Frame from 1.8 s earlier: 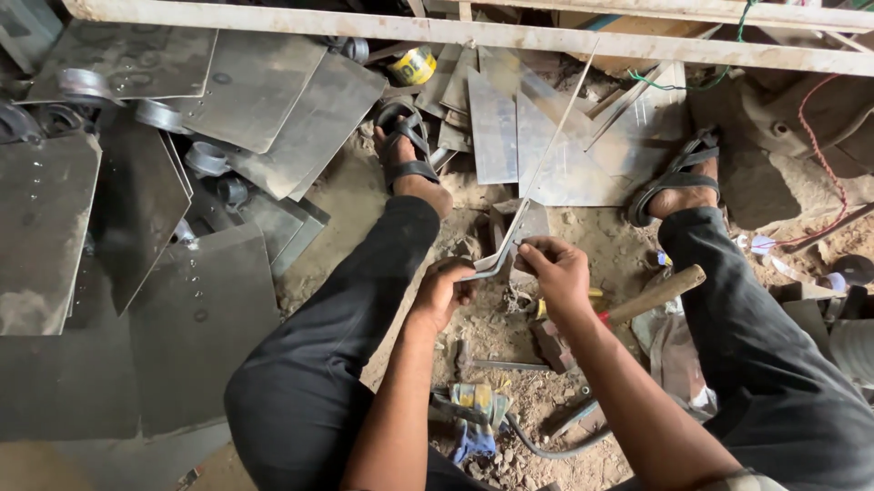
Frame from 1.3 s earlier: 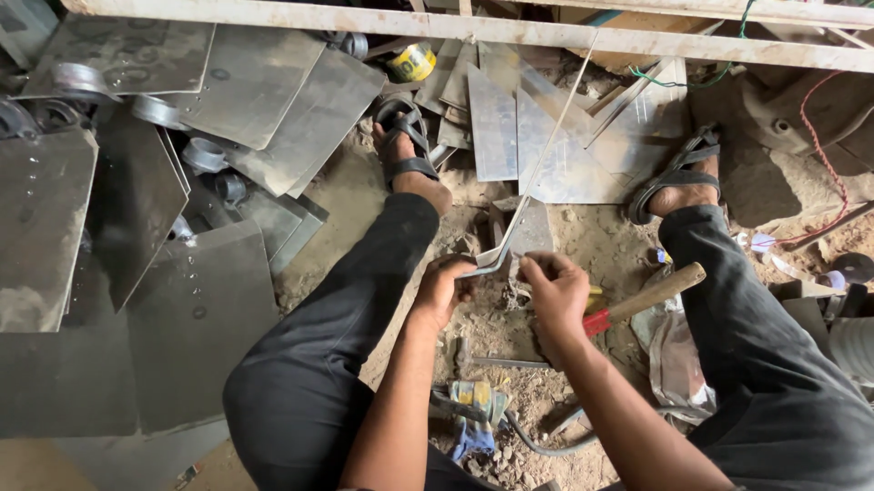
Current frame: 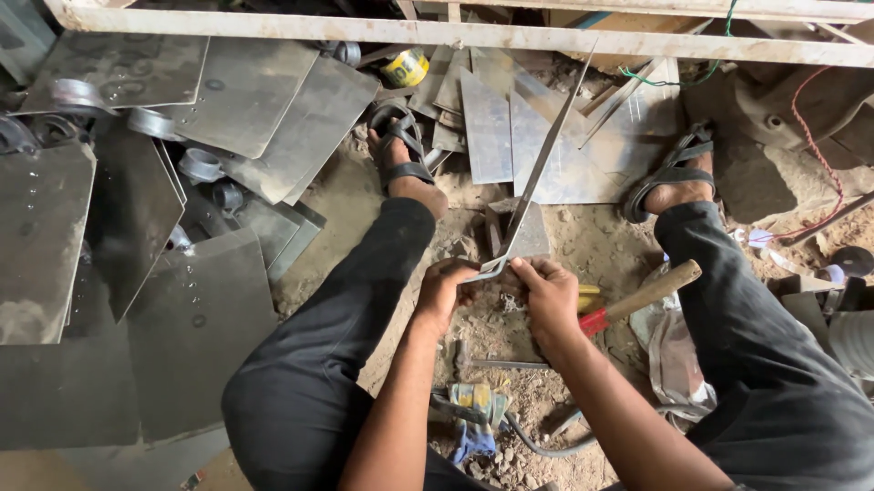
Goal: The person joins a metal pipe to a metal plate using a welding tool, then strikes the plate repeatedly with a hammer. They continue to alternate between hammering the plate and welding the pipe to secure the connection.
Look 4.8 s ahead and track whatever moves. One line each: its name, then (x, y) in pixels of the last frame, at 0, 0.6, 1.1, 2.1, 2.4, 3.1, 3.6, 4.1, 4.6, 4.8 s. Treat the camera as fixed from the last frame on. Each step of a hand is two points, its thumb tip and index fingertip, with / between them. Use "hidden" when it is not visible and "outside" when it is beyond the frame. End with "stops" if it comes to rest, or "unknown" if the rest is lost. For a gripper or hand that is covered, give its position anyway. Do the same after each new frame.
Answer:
square metal plate with pipe socket: (544, 161) (542, 181) (551, 197) (548, 208) (541, 218) (559, 219) (555, 222) (559, 224) stops
small hammer with steel handle: (494, 363) (494, 363) (494, 363) (494, 363) (494, 363) (480, 399) (471, 394) (501, 405) (599, 297) (547, 302)
left hand: (470, 271)/(476, 268) (482, 269)/(476, 271) (486, 262)/(469, 258) (488, 265)/(471, 257) (488, 272)/(471, 258) (502, 273)/(487, 258) (501, 273)/(486, 257) (502, 274)/(486, 258) (502, 271)/(487, 255) (506, 279)/(490, 259)
right hand: (518, 261)/(514, 263) (578, 251)/(526, 269) (602, 269)/(542, 304) (584, 279)/(519, 288) (577, 304)/(560, 324) (504, 378)/(501, 380) (505, 385)/(493, 377) (524, 390)/(540, 391) (609, 310)/(599, 324) (566, 314)/(562, 331)

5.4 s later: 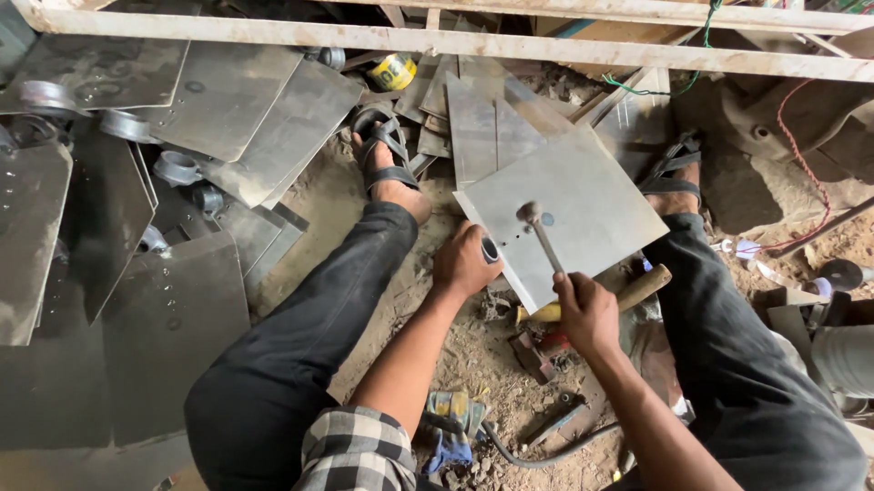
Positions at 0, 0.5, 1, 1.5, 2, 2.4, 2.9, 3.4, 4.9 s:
square metal plate with pipe socket: (560, 213) (560, 209) (560, 215) (564, 220) (555, 224) (557, 234) stops
small hammer with steel handle: (544, 240) (545, 242) (540, 244) (535, 242) (534, 268) (508, 386) (509, 443) stops
large hammer with red and wood handle: (617, 301) (617, 301) (617, 301) (617, 301) (617, 301) (617, 301) (617, 301) (617, 301) (539, 399)
left hand: (500, 258)/(484, 238) (498, 256)/(481, 240) (499, 258)/(482, 237) (497, 261)/(481, 237) (496, 260)/(483, 236) (493, 264)/(478, 239) (487, 270)/(460, 245) (487, 272)/(462, 241) (492, 266)/(468, 234)
right hand: (562, 277)/(558, 295) (565, 284)/(567, 307) (555, 279)/(564, 299) (557, 272)/(567, 301) (555, 296)/(562, 319) (538, 394)/(540, 391) (527, 422)/(520, 402) (579, 350)/(589, 360) (536, 401)/(535, 390)

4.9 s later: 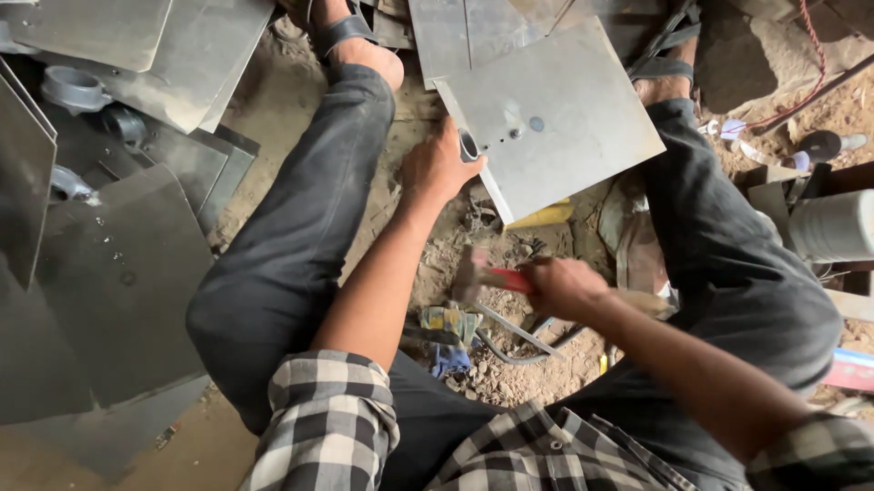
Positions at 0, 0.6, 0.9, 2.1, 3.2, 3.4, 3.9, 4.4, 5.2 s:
large hammer with red and wood handle: (546, 286) (496, 304) stops
left hand: (484, 160)/(454, 126) (469, 164)/(436, 135) (471, 163)/(442, 136) (470, 163)/(447, 137) (477, 163)/(453, 137) (477, 160)/(454, 133) stops
right hand: (535, 293)/(533, 283) (508, 267)/(496, 260) (507, 255)/(500, 251) (495, 254)/(507, 262) (523, 268)/(523, 276) (525, 225)/(521, 234) (498, 147)/(495, 140) (506, 140)/(502, 132) (495, 154)/(493, 142)

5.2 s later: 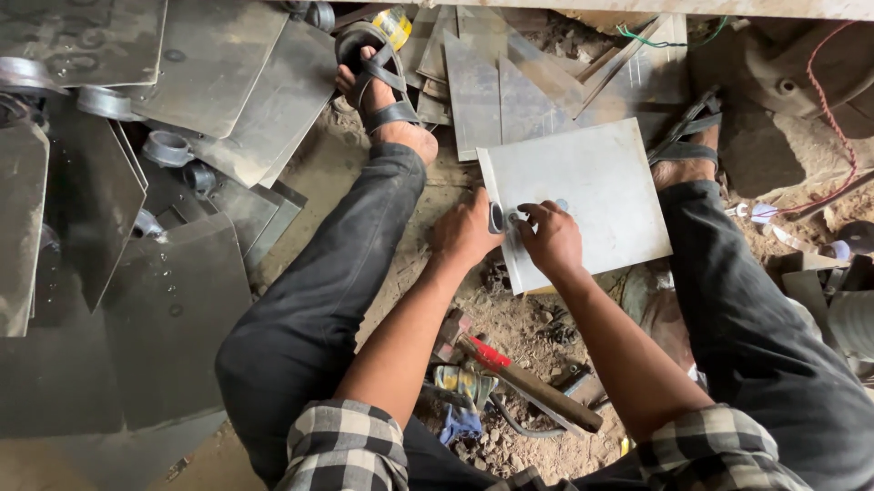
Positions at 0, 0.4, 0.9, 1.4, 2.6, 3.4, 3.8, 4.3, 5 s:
square metal plate with pipe socket: (574, 203) (572, 204) (562, 202) (529, 205) (526, 204) (528, 204) (528, 202) (533, 207) (542, 218)
small metal washer: (513, 217) (506, 218) (506, 218) (462, 219) (459, 219) (459, 221) (459, 222) (474, 224) (474, 224)
left hand: (504, 228)/(486, 199) (504, 229)/(484, 198) (490, 227)/(469, 201) (454, 234)/(430, 205) (452, 233)/(429, 204) (452, 234)/(429, 202) (452, 233)/(431, 202) (459, 235)/(438, 205) (465, 256)/(445, 211)
right hand: (522, 223)/(521, 211) (533, 222)/(533, 211) (515, 256)/(518, 234) (455, 260)/(472, 212) (470, 246)/(467, 224) (463, 222)/(462, 210) (465, 222)/(462, 212) (519, 222)/(526, 227) (513, 381)/(509, 368)

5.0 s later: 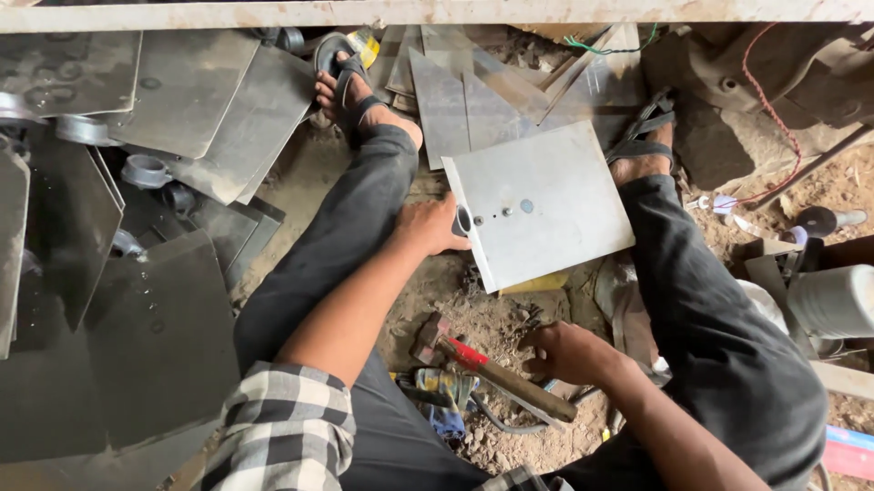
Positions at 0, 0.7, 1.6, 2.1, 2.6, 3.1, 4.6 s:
left hand: (468, 245)/(448, 205) (466, 235)/(448, 210) (468, 231)/(451, 206) stops
right hand: (521, 356)/(517, 345) (517, 354)/(509, 336) (500, 346)/(497, 337) (492, 235)/(491, 223) (474, 213)/(487, 215) (487, 221)/(490, 213) (518, 342)/(509, 319)

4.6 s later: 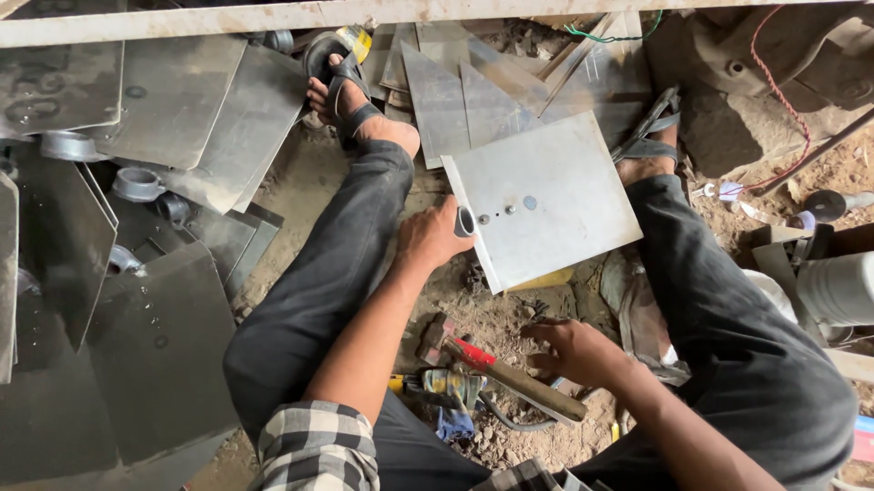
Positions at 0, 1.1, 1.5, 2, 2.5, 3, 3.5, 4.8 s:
right hand: (529, 358)/(518, 333) (508, 338)/(505, 322) (496, 223)/(491, 211) (492, 222)/(486, 217) (492, 224)/(489, 220) (492, 223)/(489, 219) (492, 224)/(488, 218) (532, 370)/(520, 354)

